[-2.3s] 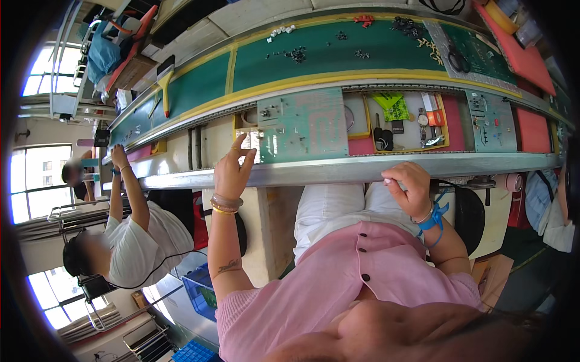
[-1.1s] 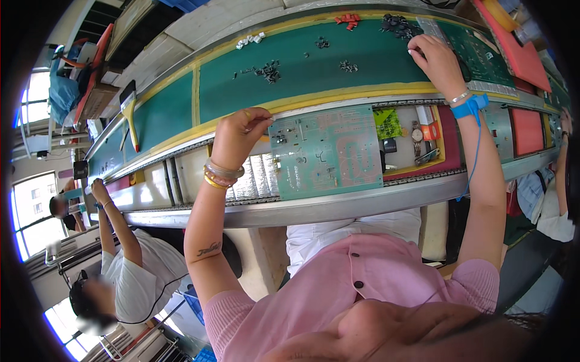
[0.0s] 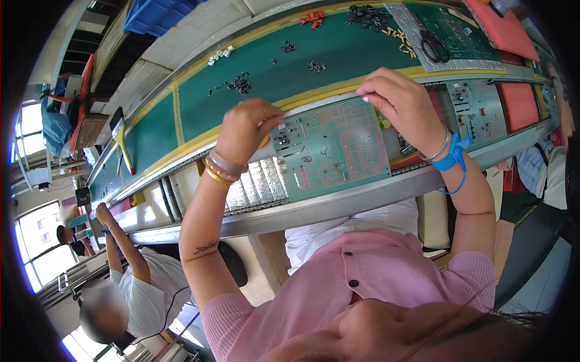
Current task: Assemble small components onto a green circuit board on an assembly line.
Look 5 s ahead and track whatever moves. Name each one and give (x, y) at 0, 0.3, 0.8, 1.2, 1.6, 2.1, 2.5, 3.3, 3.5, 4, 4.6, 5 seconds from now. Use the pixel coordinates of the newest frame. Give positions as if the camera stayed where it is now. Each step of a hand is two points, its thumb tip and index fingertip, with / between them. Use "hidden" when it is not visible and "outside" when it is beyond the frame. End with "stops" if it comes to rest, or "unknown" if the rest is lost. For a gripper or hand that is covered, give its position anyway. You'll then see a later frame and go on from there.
small red component: hidden hidden hidden (319, 85) (315, 130) (305, 153) (322, 153) (328, 150) stops
small yellow component: (362, 95) (365, 127) (364, 145) (363, 146) (360, 153) (364, 150) stops
small yellow component: hidden hidden hidden hidden hidden hidden (392, 50) (361, 142) (362, 145) (359, 148) (362, 148) (364, 147)
left hand: (280, 121)/(281, 114) (300, 26)/(306, 19) (297, 31)/(293, 26) (311, 90)/(316, 80) (307, 137)/(314, 127) (303, 161)/(305, 149) (318, 161)/(319, 151) (319, 159)/(313, 134) (319, 157)/(315, 135) (318, 154)/(315, 135) (264, 68)/(264, 58) (305, 114)/(309, 103)
right hand: (370, 99)/(368, 92) (371, 130)/(372, 123) (368, 149)/(370, 143) (366, 152)/(367, 146) (365, 153)/(362, 150) (402, 50)/(403, 46) (399, 53)/(397, 49) (367, 146)/(368, 140) (369, 148)/(369, 143) (365, 151)/(362, 149) (362, 143)/(359, 141) (357, 134)/(350, 131)

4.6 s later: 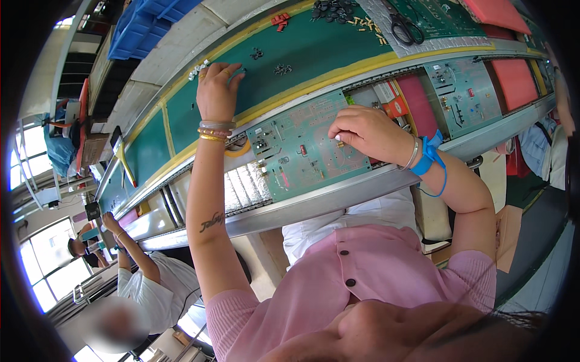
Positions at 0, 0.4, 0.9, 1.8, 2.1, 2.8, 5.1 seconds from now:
tiny black component: hidden (283, 108) (295, 127) (298, 135) (268, 125) (270, 121) hidden
left hand: (241, 75)/(240, 66) (278, 115)/(280, 105) (293, 134)/(294, 123) (289, 142)/(291, 133) (264, 128)/(263, 120) (267, 125)/(266, 119) (307, 178)/(306, 173)
right hand: (341, 138)/(337, 136) (330, 130)/(323, 127) (298, 128)/(295, 134) (299, 137)/(294, 137) (330, 141)/(318, 127) (331, 134)/(326, 124) (327, 133)/(321, 126)

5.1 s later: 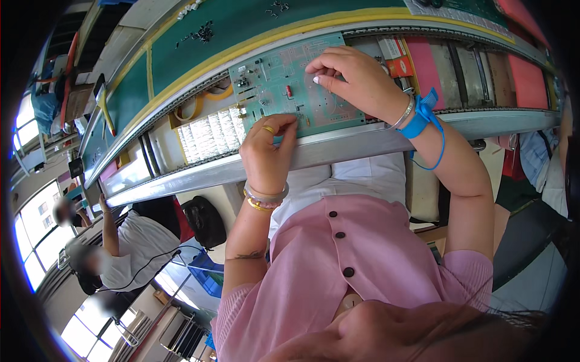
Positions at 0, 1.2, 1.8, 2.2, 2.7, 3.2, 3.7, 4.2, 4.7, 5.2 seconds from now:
black disc component: hidden hidden hidden hidden outside (357, 8) (338, 42) (323, 43) stops
black disc component: hidden hidden hidden hidden (312, 4) (290, 51) (293, 85) (316, 69) (315, 53) (335, 41)
left hand: (293, 127)/(292, 121) (291, 121)/(289, 115) outside outside (323, 6)/(328, 6) (296, 51)/(305, 48) (290, 91)/(300, 86) (315, 76)/(311, 72) (309, 63)/(313, 60) (302, 67)/(303, 47)
right hand: (321, 80)/(315, 72) (317, 83)/(314, 74) outside outside outside (370, 9)/(366, 3) (349, 44)/(350, 37) (333, 46)/(333, 40) (324, 62)/(326, 49) (345, 50)/(346, 45)

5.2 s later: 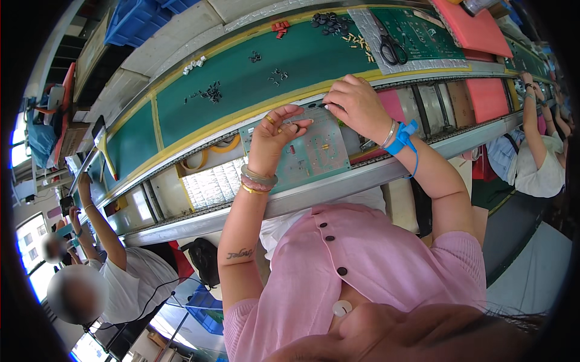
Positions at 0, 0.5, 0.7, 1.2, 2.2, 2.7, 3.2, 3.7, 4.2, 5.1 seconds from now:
black disc component: hidden (306, 127) (305, 126) (300, 109) (309, 108) stops
left hand: (297, 127)/(296, 108) (306, 129)/(305, 120) (306, 127)/(307, 118) (298, 113)/(297, 108) (305, 115)/(303, 109) (307, 112)/(306, 107) (212, 150)/(201, 138) (195, 75)/(189, 75) (202, 155)/(192, 144) (190, 144)/(183, 140)
right hand: (330, 109)/(330, 105) (327, 108)/(328, 107) (325, 108)/(326, 108) (324, 133)/(326, 129) (323, 131)/(324, 126) (321, 111)/(322, 105) (333, 92)/(337, 91) (342, 83)/(346, 83) (343, 76)/(349, 77) (354, 70)/(354, 67)

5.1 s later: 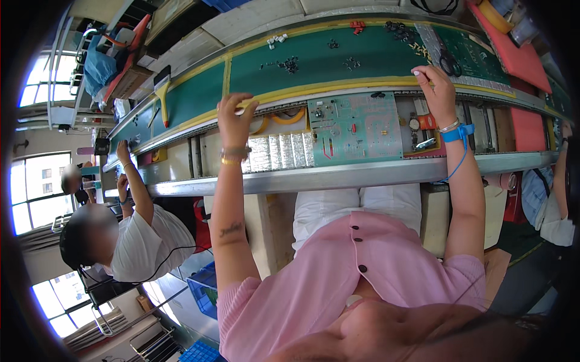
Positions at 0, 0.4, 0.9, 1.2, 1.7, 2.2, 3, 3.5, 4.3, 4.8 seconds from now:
small black capacitor: hidden (266, 68) (324, 93) (327, 101) (332, 104) (328, 121) (332, 151) stops
left hand: (256, 107)/(250, 102) (266, 72)/(261, 70) (318, 91)/(324, 96) (324, 98)/(330, 103) (328, 103)/(334, 104) (328, 124)/(327, 120) (330, 155)/(331, 151) (329, 155)/(332, 150) (285, 92)/(282, 87) (284, 78)/(281, 74)
right hand: (418, 73)/(418, 71) (420, 75)/(420, 74) (334, 106)/(334, 93) (334, 110)/(334, 99) (338, 111)/(338, 102) (350, 119)/(351, 109) (368, 126)/(372, 124) stops

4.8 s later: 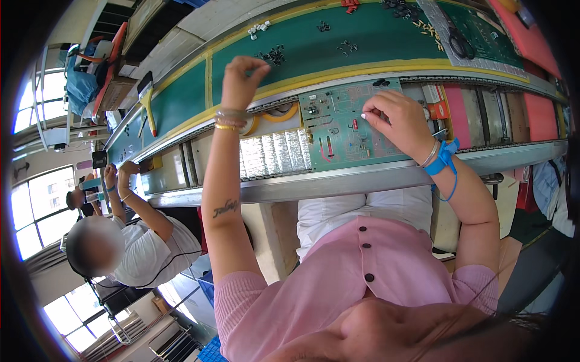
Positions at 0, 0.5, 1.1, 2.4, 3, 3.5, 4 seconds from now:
small black capacitor: (269, 67) (355, 114) (355, 119) (328, 146) (330, 146) (330, 149) hidden
small black capacitor: hidden hidden hidden hidden hidden (257, 57) (372, 111)
left hand: (269, 71)/(266, 68) (349, 117)/(352, 116) (350, 124)/(352, 120) (323, 151)/(323, 145) (320, 147)/(321, 139) (256, 62)/(253, 56) (368, 116)/(371, 115)
right hand: (369, 118)/(373, 114) (361, 126)/(365, 111) (362, 127)/(363, 118) (364, 131)/(362, 120) (366, 128)/(365, 120) (367, 129)/(366, 122) (375, 119)/(377, 105)

